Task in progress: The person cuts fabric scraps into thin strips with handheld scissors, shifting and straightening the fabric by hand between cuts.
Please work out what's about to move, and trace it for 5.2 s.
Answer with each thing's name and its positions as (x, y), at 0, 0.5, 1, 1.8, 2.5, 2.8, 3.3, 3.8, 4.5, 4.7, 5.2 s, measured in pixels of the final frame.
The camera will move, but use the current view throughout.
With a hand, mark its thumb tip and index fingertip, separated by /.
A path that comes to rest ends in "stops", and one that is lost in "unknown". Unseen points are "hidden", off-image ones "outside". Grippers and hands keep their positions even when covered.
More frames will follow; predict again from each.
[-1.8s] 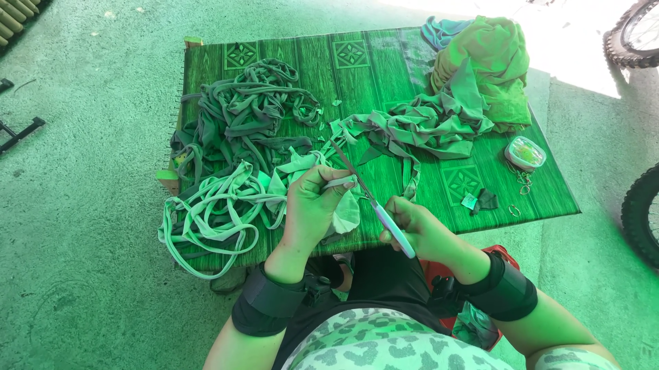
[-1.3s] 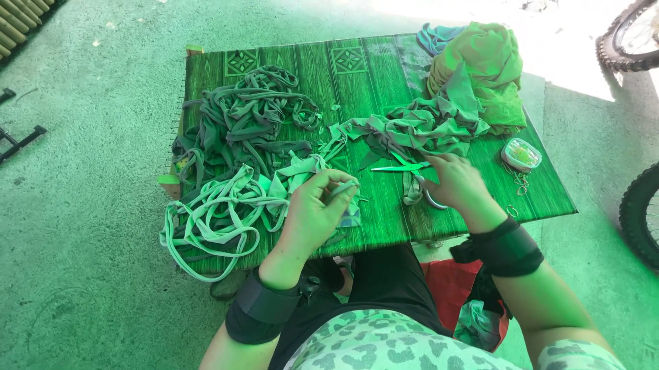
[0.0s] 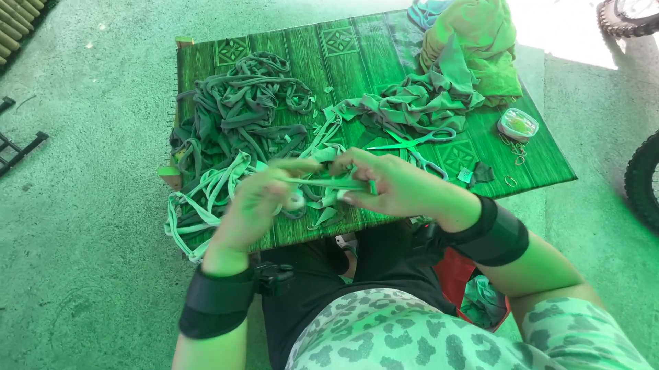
long pale fabric strip: (324, 183) (256, 168) (266, 199) (313, 178) (341, 172) (354, 197) (364, 174) (395, 163) (399, 188) (363, 151) (341, 150)
grey fabric scrap strip: (409, 168) (409, 168) (409, 168) (409, 168) (409, 168) (409, 168) (409, 168) (409, 168) (409, 168) (417, 173) (384, 140)
left hand: (283, 191)/(296, 202) outside/(48, 212) (229, 163)/(241, 159) (106, 165)/(145, 177) (203, 178)/(181, 166) (357, 217)/(342, 148) (356, 196)/(352, 174) (381, 184)/(381, 173) (399, 191)/(399, 178) (380, 168)/(371, 165) (370, 168)/(344, 142)
right hand: (343, 200)/(335, 170) (426, 137)/(420, 129) (368, 175)/(356, 147) (426, 176)/(415, 167) (412, 172)/(412, 171) (362, 211)/(341, 199) (386, 171)/(380, 164) (422, 148)/(416, 156) (409, 182)/(406, 181) (432, 174)/(434, 170) (399, 147)/(395, 130)

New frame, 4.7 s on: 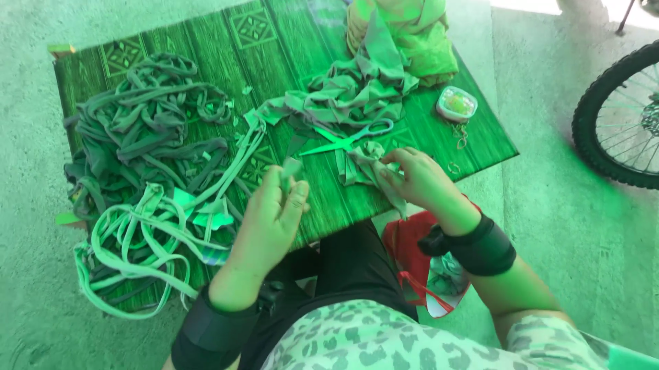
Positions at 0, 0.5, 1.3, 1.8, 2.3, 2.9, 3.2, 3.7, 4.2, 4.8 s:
scissors with pale blue handles: (343, 143) (343, 143) (343, 143) (343, 143) (343, 143) (343, 143) (352, 144) (377, 150) (309, 223) (326, 223)
long pale fabric strip: (289, 173) (258, 181) (198, 200) (227, 190) (232, 192) (196, 179) (180, 177) (186, 169) (181, 186) (200, 175)
grey fabric scrap strip: (371, 166) (320, 145) (285, 152) (287, 186) (272, 194) (240, 185) (221, 181) (236, 182) (235, 199) (260, 187)
left hand: (310, 191)/(301, 186) (295, 197)/(262, 169) (242, 190)/(210, 206) (271, 194)/(239, 200) (289, 217)/(251, 197) (234, 185)/(208, 193) (229, 184)/(196, 190) (233, 181)/(207, 181) (233, 192)/(203, 194) (260, 180)/(227, 181)
right hand: (380, 175)/(382, 169) (330, 162)/(322, 144) (350, 133)/(351, 121) (292, 208)/(298, 195) (285, 199)/(285, 189) (378, 128)/(376, 110) (385, 167)/(390, 138) (403, 164)/(416, 159) (351, 246)/(344, 217) (353, 250)/(357, 229)

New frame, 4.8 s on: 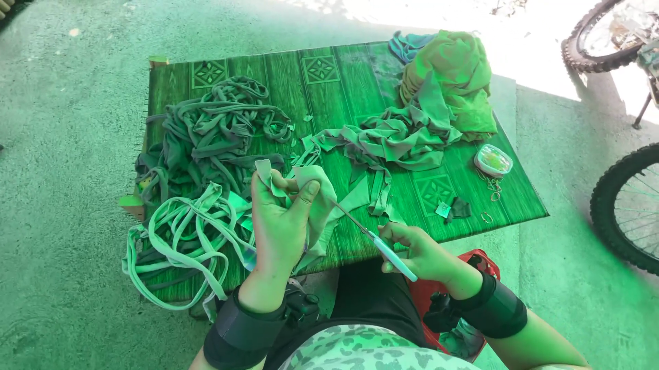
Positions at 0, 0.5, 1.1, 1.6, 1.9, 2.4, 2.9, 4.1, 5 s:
scissors with pale blue handles: (371, 235) (374, 240) (368, 236) (364, 231) (379, 199) (374, 189) (388, 185) (368, 156) (364, 230)
long pale fabric strip: (266, 174) (286, 177) (282, 167) (290, 170) (293, 173) (290, 180) (288, 178) (321, 204) (286, 187)
grey fabric scrap strip: (317, 193) (326, 191) (333, 194) (336, 196) (332, 200) (330, 213) (335, 205) (340, 214) (316, 203)
left hand: (315, 188)/(287, 183) (338, 203)/(302, 187) (329, 186)/(302, 179) (336, 187)/(307, 182) (331, 189)/(306, 187) (325, 191)/(301, 192) (328, 198)/(302, 191) (335, 209)/(341, 210) (309, 187)/(310, 184)
right hand: (380, 272)/(385, 253) (380, 273)/(385, 258) (378, 270)/(378, 255) (370, 268)/(365, 247) (379, 240)/(379, 227) (378, 220)/(389, 200) (392, 214)/(396, 197) (350, 197)/(364, 183) (376, 271)/(376, 241)

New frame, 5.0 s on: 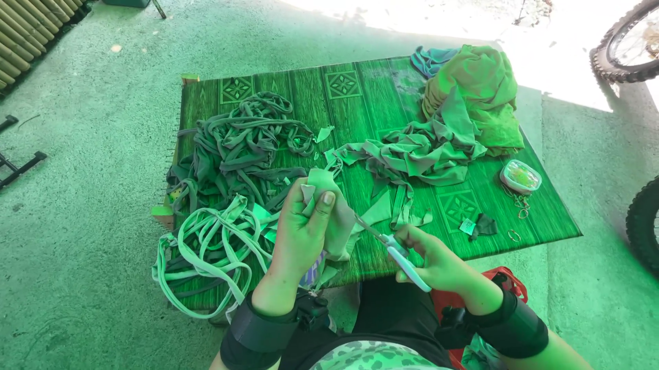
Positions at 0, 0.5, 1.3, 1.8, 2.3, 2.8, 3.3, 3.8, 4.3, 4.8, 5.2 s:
scissors with pale blue handles: (383, 238) (386, 236) (388, 237) (386, 231) (383, 227) (410, 184) stops
long pale fabric strip: (307, 194) (308, 188) (322, 194) (336, 204) (342, 206) (333, 210) (358, 225) (348, 227) (351, 218) (348, 223) (344, 218)
grey fabric scrap strip: (336, 211) (339, 205) (344, 199) (354, 207) (359, 209) (354, 226) (377, 228) (364, 243) (366, 235) (357, 245) (354, 238)
left hand: (329, 195)/(330, 192) (333, 186)/(331, 186) (359, 214)/(341, 183) (369, 224)/(356, 197) (373, 231)/(361, 189) (352, 215)/(358, 207) (372, 230)/(371, 227) (356, 232)/(357, 218) (371, 232)/(364, 208) (359, 225)/(359, 219) (346, 219)/(340, 224)
right hand: (394, 280)/(394, 250) (395, 274)/(403, 255) (391, 273)/(403, 259) (389, 268)/(402, 254) (385, 262)/(394, 251) (427, 220)/(443, 188) (391, 198)/(379, 194) (366, 212)/(363, 204) (370, 220)/(361, 211) (366, 225)/(352, 190) (369, 240)/(367, 232)

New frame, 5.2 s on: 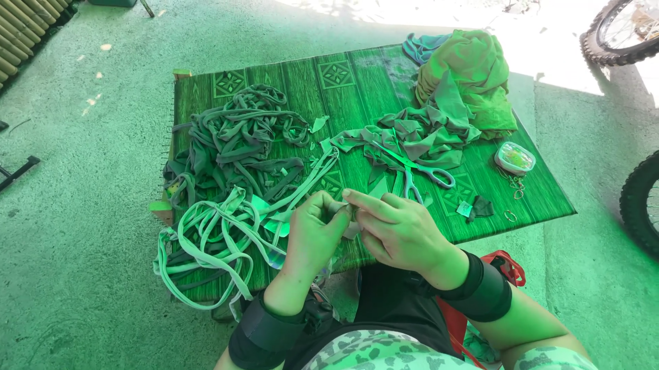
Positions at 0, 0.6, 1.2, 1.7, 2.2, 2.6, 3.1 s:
long pale fabric strip: (341, 207) (340, 204) (354, 224) (346, 215) (342, 195) (341, 212) (336, 204)
grey fabric scrap strip: (352, 226) (359, 215) (379, 239) (368, 235) (363, 229) (357, 230) (351, 225)
left hand: (343, 208)/(337, 214) (344, 201)/(341, 207) (355, 228)/(346, 222) (356, 231)/(354, 208) (347, 207)/(348, 189) (339, 211)/(349, 205) (331, 205)/(338, 196)
right hand: (366, 227)/(364, 219) (361, 221)/(356, 211) (372, 236)/(369, 232) (360, 224)/(356, 220) (357, 199)/(356, 181) (355, 217)/(351, 204) (353, 218)/(344, 209)

